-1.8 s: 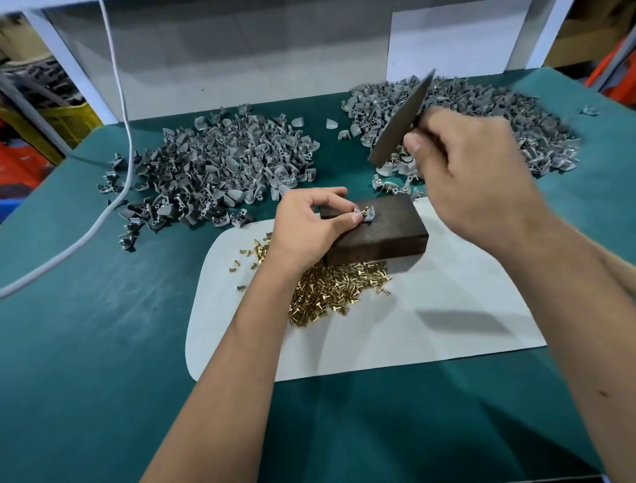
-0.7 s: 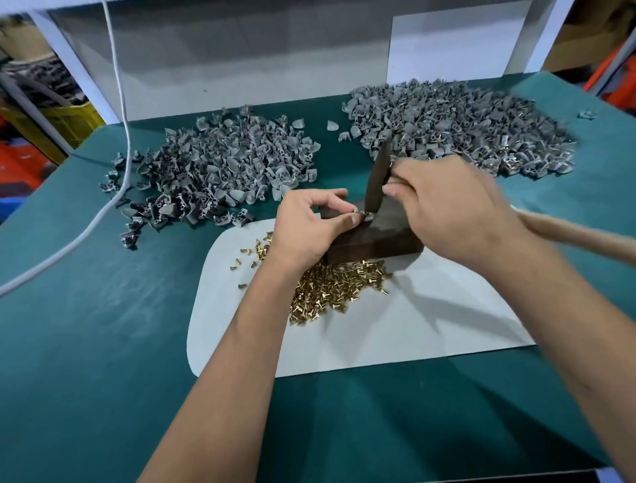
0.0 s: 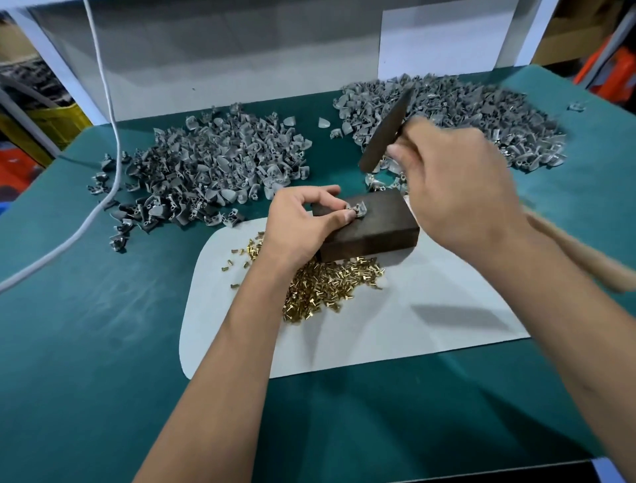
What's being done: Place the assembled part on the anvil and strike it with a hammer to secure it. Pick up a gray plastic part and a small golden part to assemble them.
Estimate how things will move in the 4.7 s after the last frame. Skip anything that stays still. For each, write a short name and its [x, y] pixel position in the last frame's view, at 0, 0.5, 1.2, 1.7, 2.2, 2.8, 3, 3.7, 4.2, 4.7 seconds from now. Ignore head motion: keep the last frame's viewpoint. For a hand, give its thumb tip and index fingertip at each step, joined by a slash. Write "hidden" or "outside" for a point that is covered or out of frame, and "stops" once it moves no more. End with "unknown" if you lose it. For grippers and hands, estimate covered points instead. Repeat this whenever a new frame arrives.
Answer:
wooden-handled hammer: [482, 186] [483, 194] [531, 212] [500, 219] stops
gray plastic part: hidden hidden hidden hidden hidden hidden hidden [188, 178] [187, 178] [210, 173]
left hand: [349, 216]/[347, 210] [351, 216]/[348, 211] [351, 208]/[356, 205] [352, 206]/[357, 202] [226, 224]/[225, 206] [198, 187]/[193, 185] [167, 192]/[161, 189] [203, 182]/[185, 179] [201, 184]/[183, 181] [223, 177]/[206, 173]
right hand: [389, 147]/[397, 154] [386, 158]/[395, 165] [442, 215]/[438, 206] [355, 213]/[358, 202] [399, 186]/[409, 139] [243, 235]/[248, 228] [230, 247]/[233, 218] [271, 247]/[254, 245] [236, 249]/[242, 219] [262, 213]/[267, 218]

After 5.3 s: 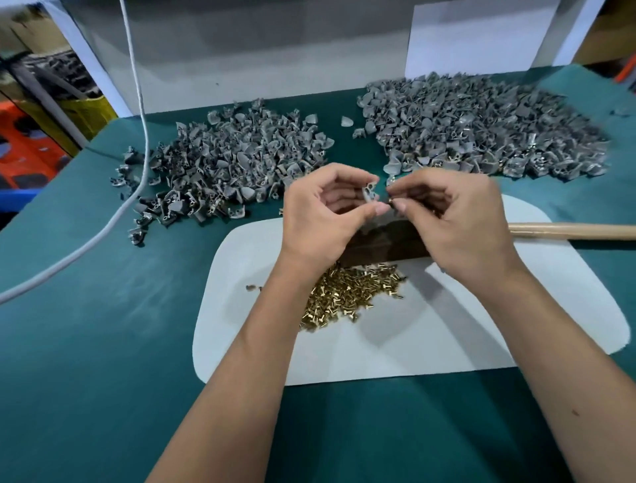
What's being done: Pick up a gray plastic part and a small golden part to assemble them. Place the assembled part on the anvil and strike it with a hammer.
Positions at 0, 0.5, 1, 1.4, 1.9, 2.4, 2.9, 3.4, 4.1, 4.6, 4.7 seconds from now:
wooden-handled hammer: [542, 231] [542, 231] [542, 231] [542, 231] [542, 231] [542, 231] [542, 231] [542, 231] [538, 220] [529, 207] [538, 199]
gray plastic part: [371, 192] [383, 202] [385, 206] [377, 200] [387, 191] [388, 196] [390, 201] [391, 198] [386, 216] stops
left hand: [386, 213]/[369, 180] [390, 225]/[383, 190] [386, 223]/[384, 193] [383, 220]/[374, 188] [386, 218]/[379, 184] [386, 215]/[387, 197] [384, 214]/[389, 205] [379, 194]/[385, 182] [377, 219]/[376, 215] stops
right hand: [399, 201]/[390, 187] [394, 205]/[411, 182] [400, 209]/[405, 189] [389, 201]/[397, 185] [403, 191]/[399, 190] [404, 194]/[400, 194] [406, 199]/[400, 197] [464, 209]/[457, 199] [444, 177]/[454, 200] [433, 165]/[441, 176] [438, 149]/[440, 159]

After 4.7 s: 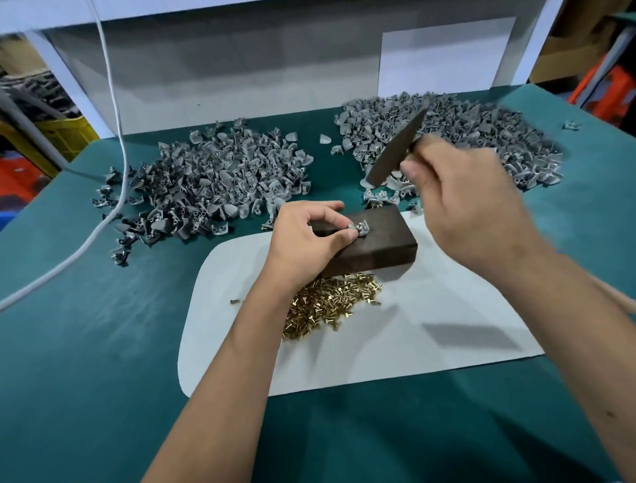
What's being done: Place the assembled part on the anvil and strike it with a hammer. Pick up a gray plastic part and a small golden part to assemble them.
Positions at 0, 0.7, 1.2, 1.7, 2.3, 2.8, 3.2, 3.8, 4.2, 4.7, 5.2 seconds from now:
wooden-handled hammer: [492, 209] [467, 248] [486, 225] [478, 228] [509, 232] [498, 239] stops
gray plastic part: [362, 228] [361, 230] [361, 229] [360, 230] [361, 230] [364, 232] [364, 231] [376, 214] hidden hidden hidden
gray plastic part: hidden hidden hidden hidden hidden hidden hidden hidden [281, 204] [209, 195] [217, 196]
left hand: [350, 233]/[349, 229] [351, 234]/[351, 229] [350, 234]/[350, 229] [353, 232]/[352, 228] [349, 227]/[351, 229] [354, 228]/[356, 226] [354, 220]/[358, 223] [280, 207]/[290, 204] [260, 223]/[279, 204] [215, 200]/[205, 185] [223, 199]/[215, 190]
right hand: [401, 167]/[406, 175] [376, 202]/[382, 210] [399, 169]/[405, 186] [381, 194]/[384, 199] [434, 243]/[424, 232] [369, 232]/[365, 222] [362, 242]/[368, 223] [379, 225]/[378, 207] [355, 172]/[356, 153] [274, 214]/[267, 211] [268, 223]/[262, 223]

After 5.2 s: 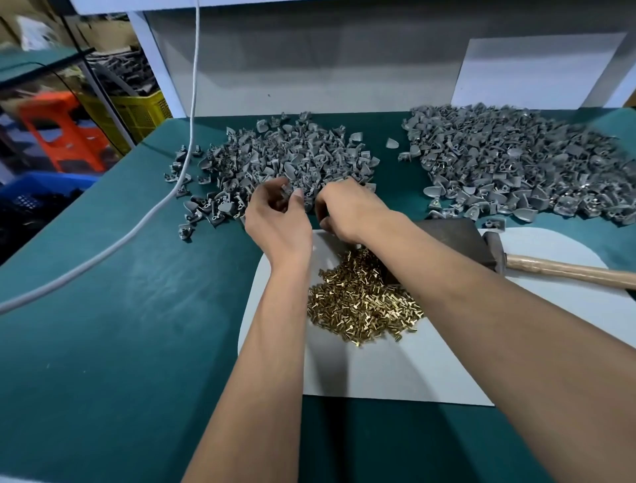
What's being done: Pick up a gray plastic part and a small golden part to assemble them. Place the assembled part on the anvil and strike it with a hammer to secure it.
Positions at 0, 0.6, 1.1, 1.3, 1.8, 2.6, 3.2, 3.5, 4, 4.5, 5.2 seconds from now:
wooden-handled hammer: [578, 274] [578, 274] [578, 274] [578, 274] [578, 274] [578, 274] [578, 274] [578, 274] [602, 276] [627, 262] [602, 253]
gray plastic part: [289, 187] [418, 205] [444, 223] [444, 226] [443, 233] [446, 216] [444, 224] [443, 223] [436, 233] stops
small golden rivet: hidden [447, 215] [453, 222] [453, 223] [450, 231] hidden hidden hidden hidden hidden hidden
left hand: [295, 190]/[288, 181] [430, 227]/[423, 193] [440, 243]/[441, 210] [443, 245]/[445, 217] [445, 250]/[450, 223] [445, 232]/[438, 206] [444, 245]/[442, 223] [446, 244]/[447, 221] [426, 224]/[429, 224] [420, 241]/[427, 230] [421, 242]/[425, 238]
right hand: [332, 220]/[326, 220] [461, 219]/[453, 210] [459, 230]/[464, 206] [457, 231]/[464, 209] [457, 238]/[459, 216] [462, 219]/[458, 217] [462, 225]/[457, 223] [458, 223]/[453, 221] [512, 273]/[508, 262] [527, 204]/[530, 224] [485, 197]/[498, 220]

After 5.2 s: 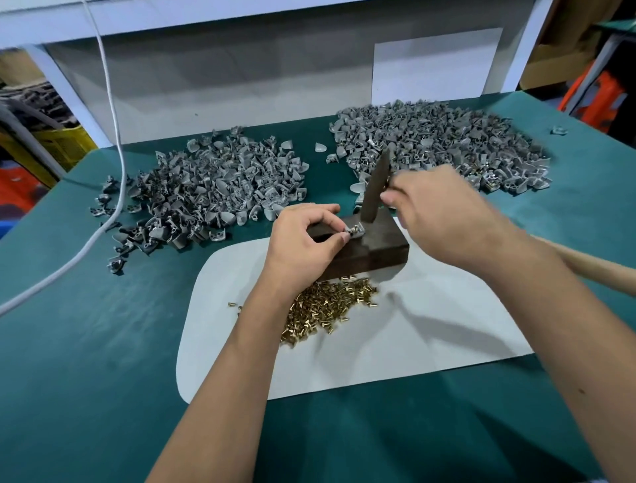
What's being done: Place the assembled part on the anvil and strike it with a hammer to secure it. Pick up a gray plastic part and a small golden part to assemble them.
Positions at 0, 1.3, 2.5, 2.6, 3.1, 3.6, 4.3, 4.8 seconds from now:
wooden-handled hammer: [479, 223] [473, 211] [499, 240] [491, 243] stops
left hand: [345, 237]/[346, 232] [344, 237]/[345, 232] [349, 234]/[353, 235] [349, 235]/[353, 235] [346, 227]/[351, 224] [317, 209]/[321, 208] [201, 246]/[216, 227] [203, 245]/[214, 229]
right hand: [385, 188]/[398, 207] [380, 168]/[388, 179] [423, 243]/[419, 239] [416, 226]/[409, 220] [364, 226]/[360, 210] [385, 197]/[374, 163] [239, 287]/[240, 283] [262, 268]/[248, 275]

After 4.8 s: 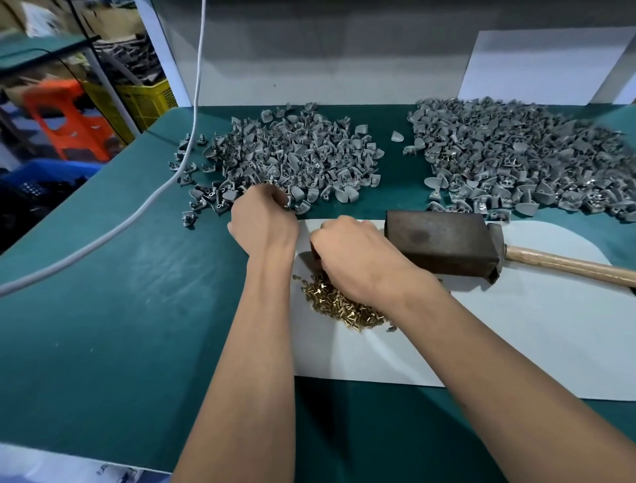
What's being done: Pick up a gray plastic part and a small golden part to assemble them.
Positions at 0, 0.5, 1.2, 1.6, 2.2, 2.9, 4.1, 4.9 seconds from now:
gray plastic part: hidden hidden [416, 200] [427, 207] [439, 209] [439, 214] [447, 215] [434, 206]
left hand: [275, 215]/[288, 201] [290, 199]/[302, 185] [416, 197]/[421, 180] [426, 219]/[436, 186] [441, 229]/[435, 205] [435, 236]/[434, 212] [443, 234]/[451, 216] [431, 213]/[432, 201]
right hand: [334, 247]/[320, 253] [326, 231]/[323, 241] [449, 212]/[444, 193] [459, 212]/[450, 203] [452, 211]/[465, 197] [452, 220]/[458, 213] [464, 216]/[461, 215] [516, 256]/[515, 242]

